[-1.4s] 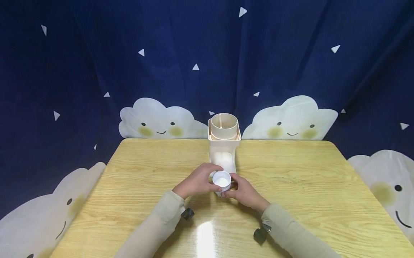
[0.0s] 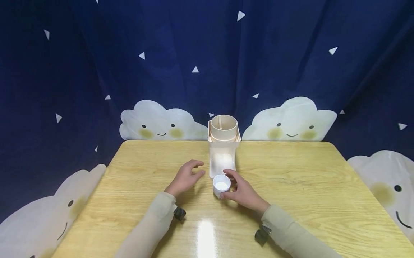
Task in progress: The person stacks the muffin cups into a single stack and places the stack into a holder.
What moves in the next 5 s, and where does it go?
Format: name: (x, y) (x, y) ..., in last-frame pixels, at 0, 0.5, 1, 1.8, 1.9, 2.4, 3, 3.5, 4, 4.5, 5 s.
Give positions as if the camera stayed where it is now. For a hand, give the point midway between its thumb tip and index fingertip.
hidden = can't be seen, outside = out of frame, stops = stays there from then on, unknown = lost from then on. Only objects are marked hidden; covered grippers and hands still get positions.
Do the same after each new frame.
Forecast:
stack of white muffin cups: (221, 186) (224, 183) (236, 180) (239, 179) (239, 179) (240, 178) (250, 173) (267, 149) (268, 131) (261, 115) (246, 102)
left hand: (207, 167) (206, 168) (214, 173) (220, 179) stops
right hand: (223, 183) (225, 182) (236, 179) (240, 178) (240, 178) (241, 177) (251, 170) (268, 146) (268, 128) (262, 111) (248, 97)

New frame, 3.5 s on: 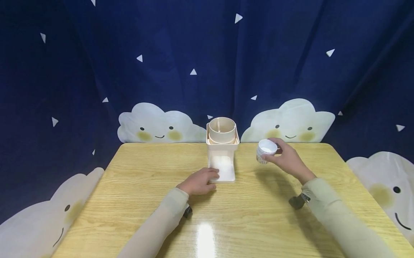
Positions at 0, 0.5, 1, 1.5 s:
stack of white muffin cups: (266, 150) (266, 133) (259, 117) (244, 104)
right hand: (267, 148) (266, 130) (261, 113) (246, 99)

